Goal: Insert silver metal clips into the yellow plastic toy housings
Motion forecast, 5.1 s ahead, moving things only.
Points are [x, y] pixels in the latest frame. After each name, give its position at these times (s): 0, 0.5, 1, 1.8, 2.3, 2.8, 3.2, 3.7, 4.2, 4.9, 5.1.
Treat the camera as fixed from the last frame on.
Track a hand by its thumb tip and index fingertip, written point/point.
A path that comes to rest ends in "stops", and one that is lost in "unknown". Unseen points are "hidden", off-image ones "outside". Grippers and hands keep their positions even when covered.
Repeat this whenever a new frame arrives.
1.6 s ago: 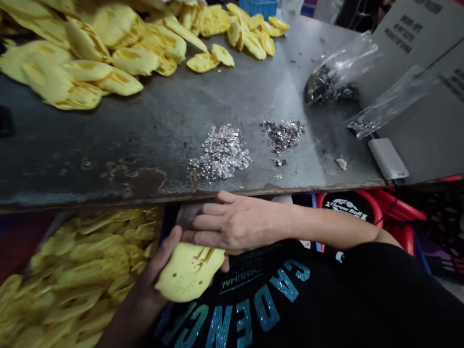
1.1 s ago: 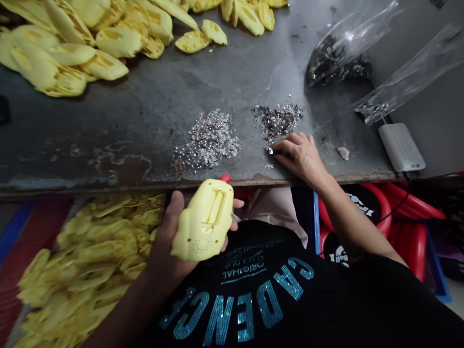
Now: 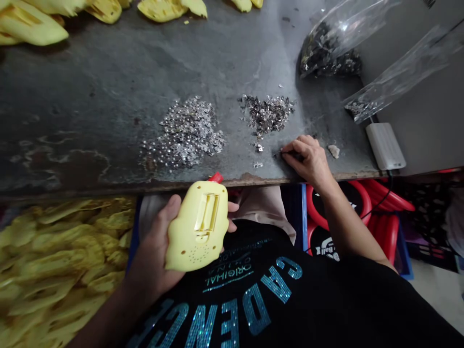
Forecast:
yellow plastic toy housing: [197, 226] [200, 225] [209, 233] [205, 249] [206, 247] [205, 247] [201, 242] [195, 241] [71, 218] [143, 219] [141, 223]
small silver metal clip: [280, 154] [281, 153] [233, 192] [209, 214] [211, 214] [210, 214] hidden hidden hidden hidden hidden
left hand: [185, 193]/[221, 192] [187, 191]/[224, 191] [193, 198]/[231, 194] [195, 207]/[235, 212] [191, 209]/[235, 206] [185, 210]/[238, 202] [184, 242]/[220, 210] [131, 254]/[179, 208] [62, 252]/[84, 181] [107, 231]/[156, 188] [114, 233]/[158, 191]
right hand: [284, 154]/[283, 155] [284, 156]/[284, 153] [247, 195]/[243, 194] [221, 223]/[210, 222] [227, 221]/[214, 219] [228, 220]/[211, 217] [213, 226]/[215, 207] [208, 216]/[215, 195] [222, 152]/[217, 154] [234, 166]/[234, 168] [234, 171]/[238, 175]

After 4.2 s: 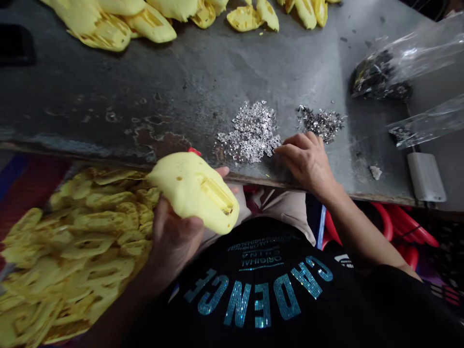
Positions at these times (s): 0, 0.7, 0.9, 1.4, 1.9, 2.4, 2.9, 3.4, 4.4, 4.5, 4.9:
yellow plastic toy housing: [196, 190] [232, 202] [231, 204] [240, 206] [239, 206] [242, 207] [245, 212] [247, 213] [259, 221] [260, 222] [265, 225]
left hand: [201, 216]/[196, 162] [220, 206]/[237, 177] [224, 209]/[237, 180] [232, 212]/[245, 182] [235, 214]/[242, 173] [232, 210]/[241, 171] [234, 216]/[245, 184] [238, 215]/[248, 187] [240, 208]/[275, 205] [242, 211]/[276, 207] [247, 218]/[275, 207]
right hand: [279, 154]/[272, 155] [286, 168]/[281, 170] [286, 173]/[284, 177] [291, 173]/[289, 175] [295, 181]/[296, 185] [297, 184]/[295, 185] [300, 187]/[300, 189] [301, 187]/[299, 188] [288, 214]/[272, 210] [290, 218]/[280, 210] [287, 219]/[280, 220]

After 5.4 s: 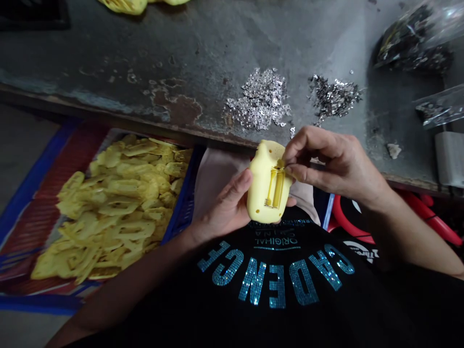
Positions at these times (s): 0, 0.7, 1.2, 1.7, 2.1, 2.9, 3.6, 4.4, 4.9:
yellow plastic toy housing: [269, 182] [275, 184] [278, 185] [276, 185] [276, 184] [276, 186] [273, 185] [276, 186] [274, 179]
left hand: [253, 167]/[282, 170] [260, 169]/[287, 162] [263, 169]/[290, 168] [262, 171]/[282, 160] [263, 172]/[282, 158] [260, 170]/[285, 165] [254, 167]/[281, 168] [267, 182]/[271, 164] [263, 186]/[265, 182]
right hand: [287, 171]/[290, 167] [295, 173]/[298, 170] [297, 173]/[299, 171] [293, 174]/[295, 174] [293, 173]/[295, 175] [290, 170]/[290, 172] [291, 166]/[283, 169] [279, 181]/[273, 147] [281, 176]/[283, 145]

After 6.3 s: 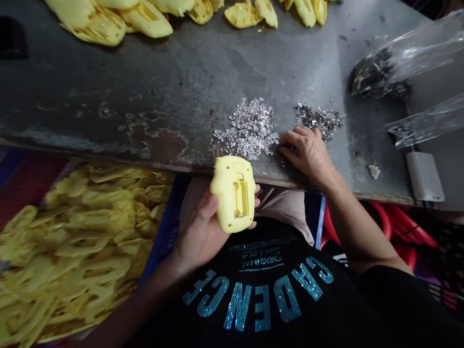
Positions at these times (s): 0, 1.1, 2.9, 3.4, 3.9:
yellow plastic toy housing: [234, 193] [251, 218] [239, 206] [115, 202] hidden
yellow plastic toy housing: hidden hidden hidden outside [146, 34]
left hand: [218, 190]/[242, 178] [232, 208]/[261, 199] [235, 223]/[239, 193] [69, 218]/[108, 196] [120, 203]/[132, 196]
right hand: [282, 148]/[280, 149] [269, 206]/[265, 206] [248, 196]/[235, 167] [180, 110]/[160, 86] [193, 66]/[187, 60]

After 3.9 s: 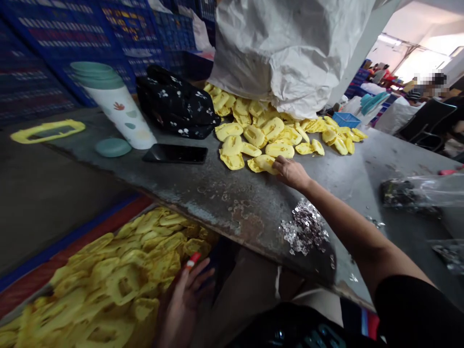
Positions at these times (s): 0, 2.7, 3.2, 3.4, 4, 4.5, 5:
yellow plastic toy housing: [265, 164] outside outside outside [333, 317] [340, 318] outside
small silver metal clip: hidden hidden hidden hidden [349, 270] [349, 268] [343, 301]
left hand: [201, 263]/[202, 255] [338, 344]/[333, 321] [318, 305]/[324, 301] [316, 300]/[324, 297] [298, 268]/[318, 275] [305, 269]/[325, 279] [312, 282]/[338, 301]

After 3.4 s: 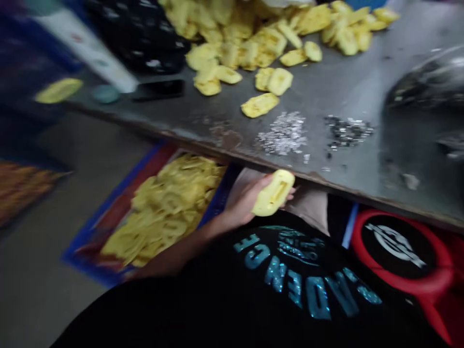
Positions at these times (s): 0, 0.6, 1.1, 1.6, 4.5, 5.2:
yellow plastic toy housing: [273, 192] [281, 177] [281, 173] [278, 182] [255, 150] [275, 166]
small silver metal clip: hidden [326, 169] [323, 165] [297, 173] hidden hidden
small silver metal clip: [306, 159] [306, 159] [306, 159] [306, 159] [306, 159] [296, 172]
left hand: [276, 176]/[292, 181] [268, 163]/[288, 167] [275, 164]/[293, 169] [280, 170]/[300, 181] [251, 167]/[256, 151] [269, 165]/[286, 169]

